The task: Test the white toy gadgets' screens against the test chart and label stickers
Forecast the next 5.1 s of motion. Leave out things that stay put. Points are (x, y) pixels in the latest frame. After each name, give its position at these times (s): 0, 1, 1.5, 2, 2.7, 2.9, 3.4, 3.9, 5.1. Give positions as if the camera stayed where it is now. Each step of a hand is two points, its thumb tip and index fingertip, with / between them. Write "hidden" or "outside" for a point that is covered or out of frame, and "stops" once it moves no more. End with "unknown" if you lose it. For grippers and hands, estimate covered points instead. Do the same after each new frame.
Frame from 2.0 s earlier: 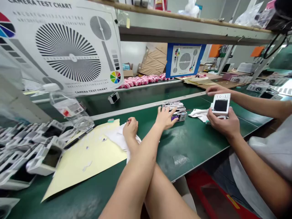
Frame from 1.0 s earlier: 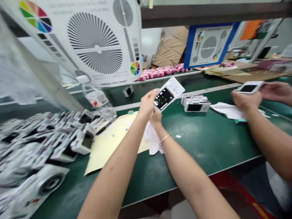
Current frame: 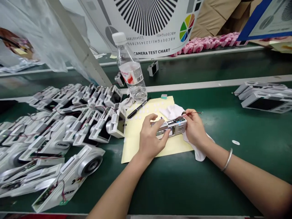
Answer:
white toy camera with flip screen: (171, 127) (173, 126) (177, 125) (177, 126) (184, 133) (187, 135) (189, 137) (190, 144) (195, 149)
small black memory card: hidden (195, 118) (197, 130) hidden hidden hidden hidden hidden hidden
left hand: (167, 129)/(165, 122) (170, 138)/(160, 121) (175, 138)/(164, 121) (174, 139)/(160, 117) (179, 148)/(166, 126) (182, 153)/(168, 127) (185, 156)/(172, 128) (181, 155)/(178, 129) (181, 150)/(179, 140)
right hand: (182, 115)/(186, 113) (193, 118)/(200, 118) (199, 129)/(205, 130) (196, 126)/(201, 126) (203, 134)/(196, 115) (207, 136)/(198, 117) (208, 137)/(201, 117) (202, 143)/(199, 116) (201, 142)/(203, 126)

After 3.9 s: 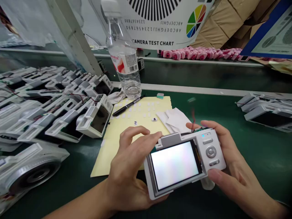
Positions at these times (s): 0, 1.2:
white toy camera with flip screen: (185, 162) (191, 171)
left hand: (170, 176)/(170, 138) (171, 169)/(169, 154)
right hand: (203, 163)/(201, 123) (201, 160)/(205, 137)

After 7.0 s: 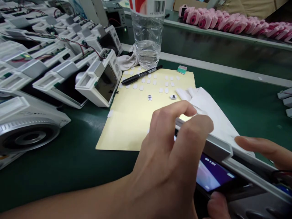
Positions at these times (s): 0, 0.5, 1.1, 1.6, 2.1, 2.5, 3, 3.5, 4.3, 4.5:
white toy camera with flip screen: hidden (233, 176) (224, 154) (227, 148) (213, 136) (220, 144) (206, 130) (206, 127) stops

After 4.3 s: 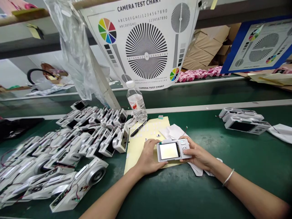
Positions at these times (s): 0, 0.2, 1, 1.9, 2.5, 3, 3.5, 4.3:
white toy camera with flip screen: (173, 150) (174, 150) (174, 151) (174, 152) (175, 152) (175, 153) (177, 155) (177, 155)
left hand: (165, 160)/(160, 143) (165, 161)/(161, 143) (166, 162)/(161, 144) (167, 165)/(162, 145) (167, 165)/(162, 145) (167, 165)/(162, 145) (169, 167)/(164, 146) (169, 168)/(164, 147)

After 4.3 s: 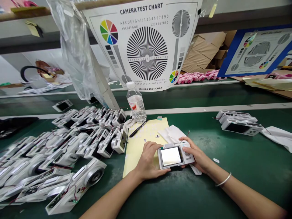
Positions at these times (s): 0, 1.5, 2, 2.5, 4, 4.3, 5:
white toy camera with flip screen: (176, 156) (175, 155) (175, 155) (175, 155) (181, 164) (205, 195) outside
left hand: (168, 168)/(163, 147) (167, 167)/(162, 147) (167, 167)/(162, 147) (167, 167)/(162, 147) (178, 155)/(183, 133) (127, 131)/(156, 132) unknown
right hand: (181, 148)/(180, 140) (182, 147)/(179, 142) (183, 147)/(180, 142) (182, 147)/(180, 143) (190, 141)/(179, 146) (240, 164)/(206, 159) unknown

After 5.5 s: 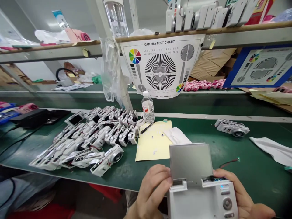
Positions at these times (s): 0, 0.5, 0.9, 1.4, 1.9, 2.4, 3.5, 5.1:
white toy camera with flip screen: (201, 192) (202, 197) (201, 196) (201, 185) (194, 181) (199, 176) (200, 177) (174, 170)
left hand: outside/(171, 182) outside/(168, 176) outside/(172, 177) (195, 218)/(169, 167) (177, 188)/(169, 165) (187, 209)/(173, 163) (185, 207)/(176, 164) (136, 157)/(151, 150)
right hand: (274, 212)/(216, 174) outside/(210, 174) (251, 184)/(208, 167) (246, 196)/(220, 173) (222, 181)/(207, 170) (224, 163)/(207, 156) (229, 165)/(210, 157) (175, 152)/(170, 155)

